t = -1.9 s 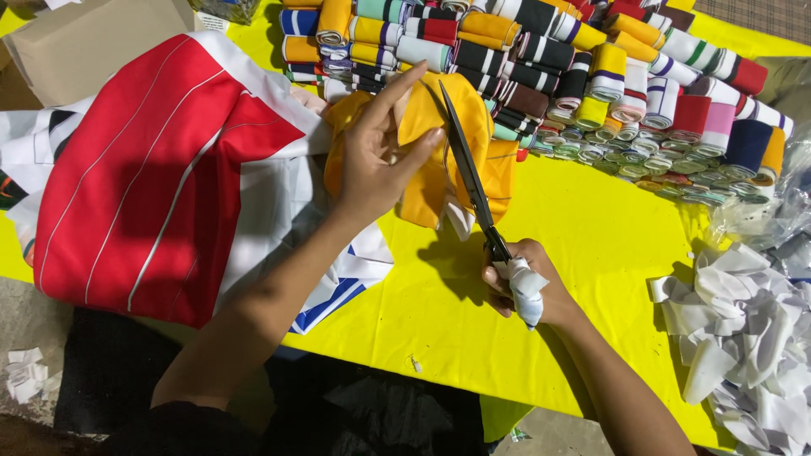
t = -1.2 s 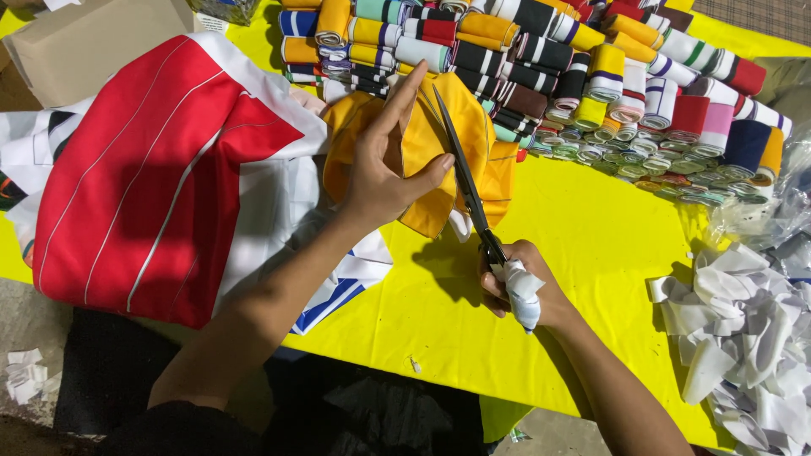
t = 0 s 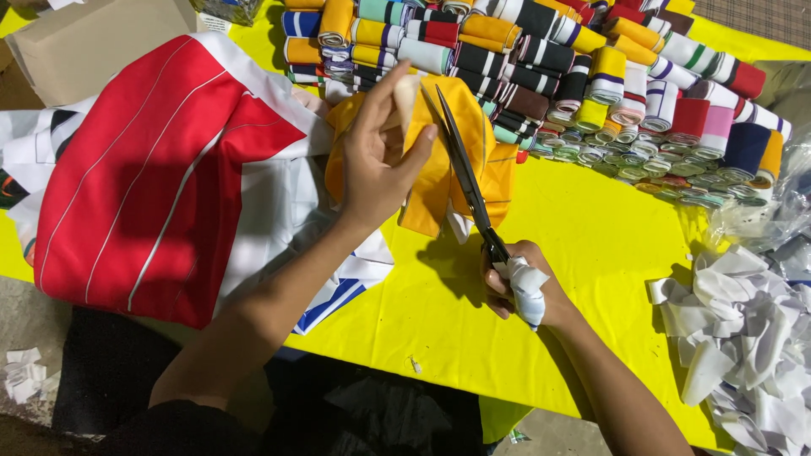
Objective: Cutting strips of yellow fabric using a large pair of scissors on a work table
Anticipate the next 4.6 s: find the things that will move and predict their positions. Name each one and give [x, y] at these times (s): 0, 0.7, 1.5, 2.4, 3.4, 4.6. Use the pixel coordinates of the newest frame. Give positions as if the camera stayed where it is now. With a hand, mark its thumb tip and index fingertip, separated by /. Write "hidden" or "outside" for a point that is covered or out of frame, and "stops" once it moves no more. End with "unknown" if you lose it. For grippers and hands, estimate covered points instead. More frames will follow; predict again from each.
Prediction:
large black scissors with cloth-wrapped handle: [480, 215] [532, 177] [540, 179] [547, 172] [583, 175] [581, 156]
yellow fabric piece with white edges: [431, 155] [418, 165] [430, 172] [428, 257] [462, 228] [477, 196]
left hand: [435, 128]/[404, 67] [488, 219]/[487, 189] [433, 158]/[454, 140] [469, 264]/[441, 213] [448, 279]/[445, 260] [471, 218]/[440, 191]
right hand: [481, 266]/[499, 281] [491, 230]/[499, 242] [498, 234]/[510, 231] [510, 224]/[521, 240] [537, 221]/[537, 232] [531, 214]/[529, 222]

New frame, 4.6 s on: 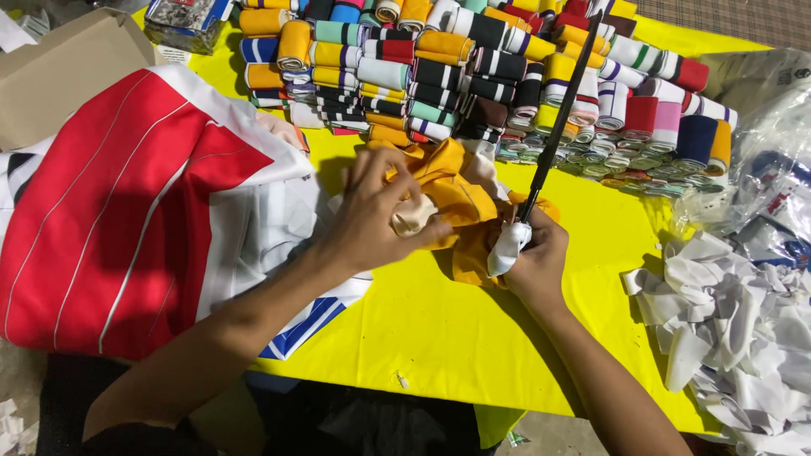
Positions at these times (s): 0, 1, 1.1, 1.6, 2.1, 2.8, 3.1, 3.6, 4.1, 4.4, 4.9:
large black scissors with cloth-wrapped handle: [546, 158] [543, 154] [542, 154] [569, 190] [512, 161] [457, 224] [454, 231] [462, 229] [454, 236] [461, 234] [453, 231]
yellow fabric piece with white edges: [450, 205] [438, 205] [439, 203] [449, 204] [445, 201] [455, 191] [442, 186] [445, 192] [441, 192] stops
left hand: [446, 228]/[413, 203] [444, 244]/[448, 220] [447, 241]/[445, 216] [414, 181]/[422, 158] [432, 229]/[457, 182] [406, 165]/[406, 125] [392, 159]/[369, 99] [380, 144]/[384, 123] [385, 140]/[386, 142] [348, 118]/[346, 115] [403, 162]/[363, 101]
right hand: [505, 218]/[503, 227] [504, 223]/[502, 230] [501, 223]/[502, 227] [496, 227]/[502, 238] [466, 218]/[476, 233] [485, 281]/[472, 298] [500, 287]/[479, 316] [495, 281]/[481, 313] [480, 284]/[473, 320] [484, 283]/[479, 318] [467, 296]/[461, 323]

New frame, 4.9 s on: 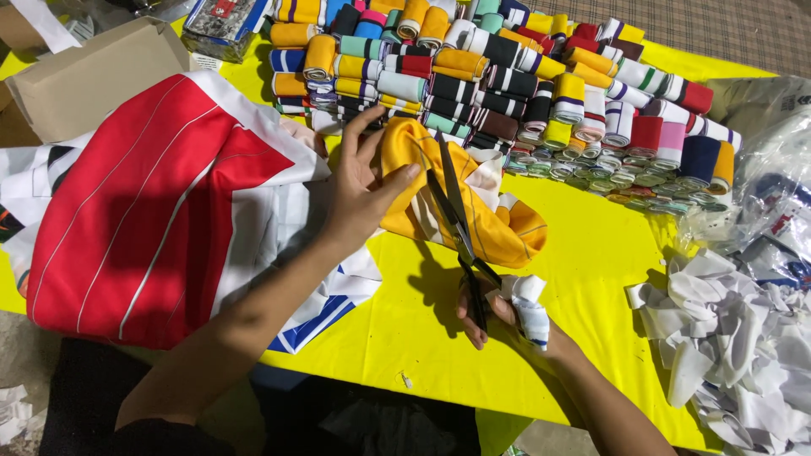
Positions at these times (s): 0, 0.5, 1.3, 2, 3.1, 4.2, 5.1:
large black scissors with cloth-wrapped handle: [463, 238] [460, 209] [455, 213] [444, 222] [448, 227] stops
yellow fabric piece with white edges: [450, 196] [472, 186] [475, 190] [466, 188] stops
left hand: [418, 170]/[384, 111] [459, 156]/[421, 86] [446, 141]/[444, 137] [420, 115]/[425, 110] [418, 141]/[422, 100] [453, 183]/[431, 108] [454, 182]/[430, 104]
right hand: [474, 300]/[467, 327] [483, 257]/[430, 271] [460, 271]/[418, 271] [445, 279]/[416, 289] [437, 280]/[416, 298] [446, 282]/[427, 291] [445, 284]/[432, 301]

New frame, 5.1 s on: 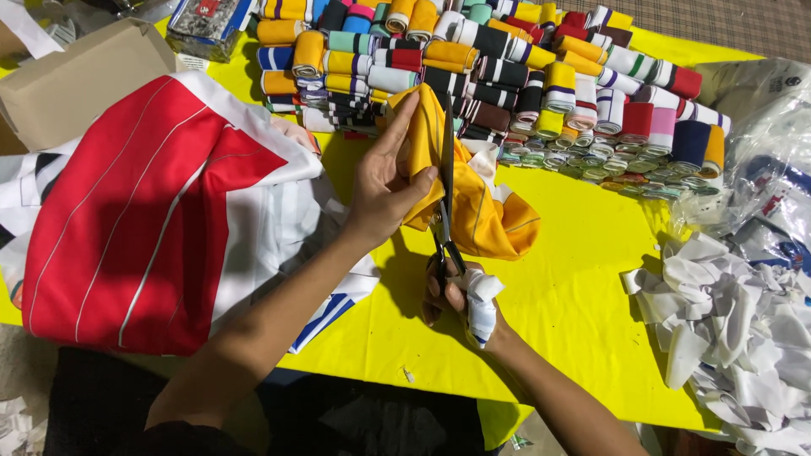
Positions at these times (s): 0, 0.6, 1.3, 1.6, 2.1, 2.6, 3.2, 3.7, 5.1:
left hand: [444, 177]/[417, 99] [446, 178]/[419, 98] [443, 179]/[415, 97] [446, 181]/[418, 97] [443, 171]/[407, 88] [408, 130]/[397, 112] [374, 141]/[372, 98] [408, 140]/[411, 126] [424, 167]/[389, 100]
right hand: [440, 280]/[427, 297] [430, 282]/[425, 300] [422, 281]/[422, 301] [421, 281]/[423, 301] [420, 278]/[424, 300] [419, 277]/[426, 301] [419, 278]/[427, 305] [436, 280]/[433, 301] [416, 282]/[427, 306]

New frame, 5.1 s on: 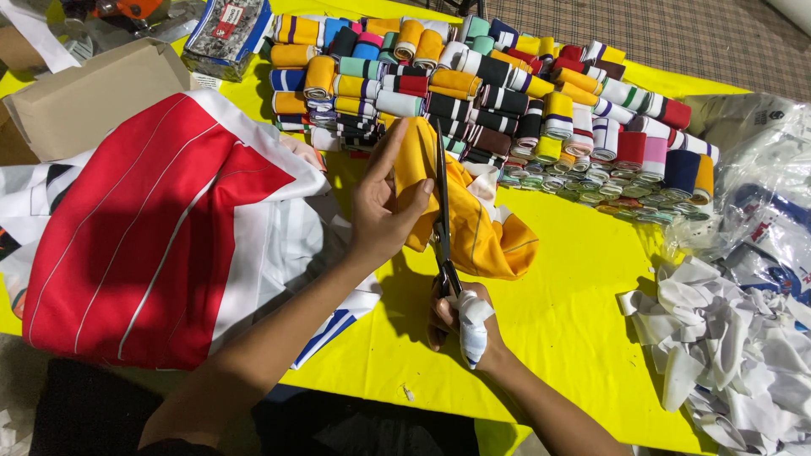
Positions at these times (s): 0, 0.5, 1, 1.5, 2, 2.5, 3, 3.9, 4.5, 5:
large black scissors with cloth-wrapped handle: [442, 238] [443, 240] [444, 237] [444, 237] [443, 237] [420, 246] [434, 241] [443, 238] stops
left hand: [430, 186]/[399, 121] [432, 187]/[401, 123] [435, 188]/[405, 124] [441, 194]/[411, 128] [419, 181]/[392, 119] [377, 126]/[400, 117] [410, 161]/[384, 103] [425, 182]/[401, 108] [427, 179]/[405, 109] [430, 183]/[409, 111]
right hand: [418, 297]/[429, 321] [414, 299]/[426, 322] [412, 295]/[425, 317] [409, 298]/[423, 318] [408, 299]/[424, 319] [410, 303]/[426, 323] [419, 297]/[434, 315] [434, 296]/[454, 307] [436, 291]/[456, 309] [439, 288]/[456, 303]

